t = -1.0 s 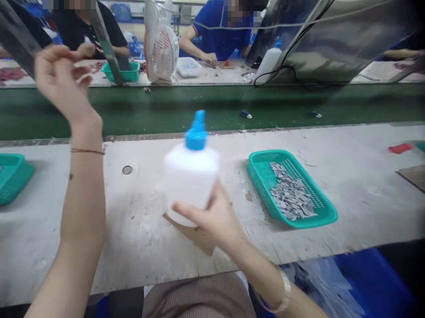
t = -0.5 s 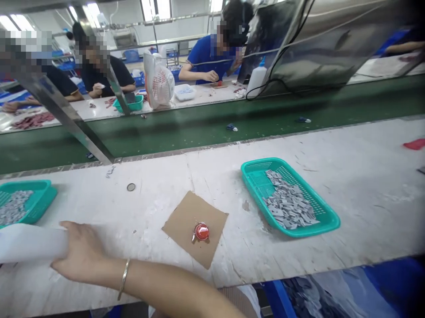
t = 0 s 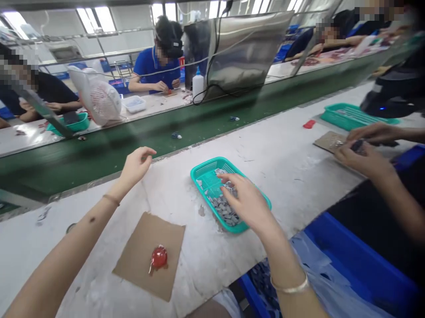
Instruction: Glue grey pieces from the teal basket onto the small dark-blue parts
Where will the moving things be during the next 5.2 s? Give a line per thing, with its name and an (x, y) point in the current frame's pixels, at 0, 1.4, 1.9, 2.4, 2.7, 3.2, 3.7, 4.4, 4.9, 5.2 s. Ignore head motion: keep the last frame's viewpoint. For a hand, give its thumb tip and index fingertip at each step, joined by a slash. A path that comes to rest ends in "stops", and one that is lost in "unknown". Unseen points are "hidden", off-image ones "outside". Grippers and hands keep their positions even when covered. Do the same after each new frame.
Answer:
small dark-blue part: (177, 136) outside (72, 277) (104, 269) (117, 271) (124, 270) (131, 266) (138, 263) (113, 244) (97, 181)
small grey piece: hidden hidden hidden hidden (153, 250) (149, 253) (126, 264) (135, 267) hidden hidden
left hand: (149, 157)/(155, 155) (16, 270)/(29, 277) (64, 266)/(81, 255) (99, 270)/(107, 254) (111, 271)/(117, 262) (121, 273)/(122, 265) (129, 269)/(126, 260) (132, 268)/(134, 248) (119, 240)/(117, 228) (107, 181)/(100, 179)

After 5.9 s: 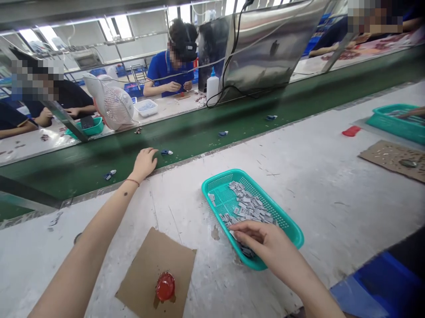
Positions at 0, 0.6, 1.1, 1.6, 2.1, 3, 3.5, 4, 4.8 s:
small dark-blue part: (167, 153) (140, 186) (100, 309) (110, 313) (119, 314) (128, 315) (129, 290) (101, 252) (119, 164)
small grey piece: hidden (229, 229) (160, 283) (151, 287) (131, 308) outside hidden hidden hidden
left hand: (157, 158)/(157, 152) (146, 183)/(148, 183) (119, 301)/(124, 290) (128, 311)/(129, 297) (134, 312)/(136, 294) outside/(140, 287) (131, 295)/(130, 271) (110, 257)/(105, 243) (126, 160)/(122, 156)
right hand: (232, 230)/(228, 233) (229, 231)/(227, 226) (167, 283)/(156, 282) (157, 287)/(147, 285) (139, 306)/(124, 305) (134, 317)/(130, 310) (167, 282)/(157, 282) (229, 224)/(226, 220) (236, 221)/(229, 220)

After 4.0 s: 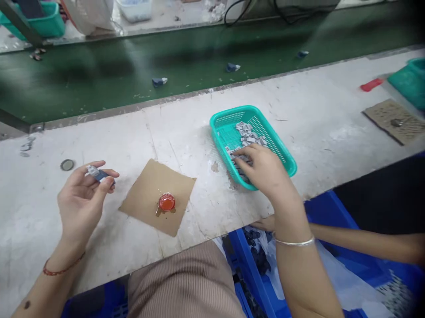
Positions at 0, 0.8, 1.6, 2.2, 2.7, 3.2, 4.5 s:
small dark-blue part: (101, 176) (103, 91) (67, 99) stops
small dark-blue part: (159, 82) (159, 82) (138, 91) (113, 189) (130, 216) (128, 216) (133, 221)
small grey piece: hidden hidden (239, 159) (239, 155) (216, 177) (196, 195) (161, 203)
left hand: (114, 175)/(106, 162) (114, 80)/(107, 74) (134, 98)/(138, 100) (117, 188)/(120, 185) (130, 216)/(135, 209) (130, 218)/(136, 210) (133, 222)/(139, 212)
right hand: (237, 157)/(232, 156) (244, 155)/(235, 156) (243, 157)/(234, 157) (239, 159)/(234, 154) (213, 202)/(197, 202) (203, 197)/(194, 197) (168, 202)/(161, 205)

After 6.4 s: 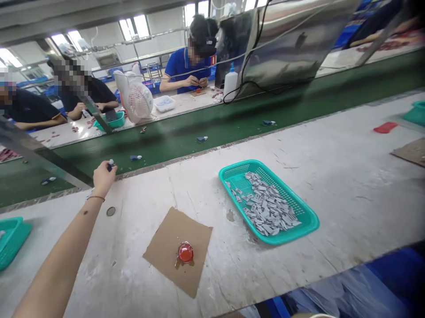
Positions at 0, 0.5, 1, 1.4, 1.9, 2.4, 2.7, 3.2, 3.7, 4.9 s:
small dark-blue part: (110, 165) (104, 169) (97, 172) (97, 172) (97, 172) (97, 172) (97, 172) (97, 172) (97, 172) hidden
small dark-blue part: (135, 158) (140, 158) (150, 163) (158, 226) (152, 255) (156, 259) (164, 258) (170, 257) (172, 244) hidden
small grey piece: hidden hidden hidden hidden (201, 232) (178, 252) (176, 247) (166, 260) (165, 253) hidden
left hand: (120, 167)/(116, 165) (135, 161)/(135, 159) (143, 162)/(144, 157) (159, 224)/(157, 211) (152, 252)/(154, 240) (157, 259)/(158, 250) (161, 259)/(161, 250) (166, 260)/(164, 252) (170, 251)/(168, 230) (140, 156)/(139, 152)

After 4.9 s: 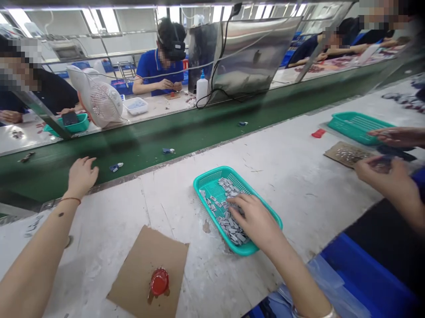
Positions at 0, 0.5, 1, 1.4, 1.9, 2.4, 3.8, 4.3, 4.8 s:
small dark-blue part: (116, 167) (121, 152) (130, 180) (138, 210) (118, 274) (141, 299) (164, 281) (146, 259) (89, 181)
small dark-blue part: (168, 151) (168, 151) (152, 167) (157, 199) stops
small grey piece: hidden hidden (223, 218) (217, 222) (186, 240) (148, 284) (138, 309) hidden hidden
left hand: (104, 167)/(104, 161) (123, 152)/(122, 150) (156, 169)/(156, 168) (139, 208)/(141, 199) (100, 278)/(109, 269) (117, 314)/(120, 295) (134, 305)/(138, 286) (131, 276)/(131, 253) (92, 185)/(86, 181)
right hand: (231, 206)/(225, 203) (224, 204)/(219, 208) (227, 217)/(222, 219) (219, 222)/(215, 221) (191, 246)/(185, 234) (153, 285)/(144, 283) outside/(137, 307) (174, 258)/(167, 259) (213, 198)/(210, 199)

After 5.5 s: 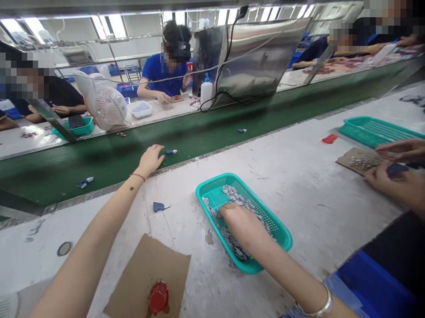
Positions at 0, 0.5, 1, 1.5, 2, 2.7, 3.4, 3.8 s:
small dark-blue part: (171, 152) (128, 180) outside outside outside (64, 269) (53, 218) (48, 199)
small grey piece: hidden (202, 232) (150, 300) outside outside hidden hidden hidden
left hand: (165, 155)/(164, 149) (134, 178)/(137, 175) (97, 303)/(100, 287) outside/(126, 313) outside/(128, 316) (93, 249)/(87, 236) (86, 182)/(86, 178) (161, 209)/(163, 203)
right hand: (237, 219)/(225, 224) (205, 232)/(200, 232) (153, 301)/(145, 307) outside outside (222, 219)/(213, 216) (225, 215)/(222, 213) (219, 236)/(218, 234)

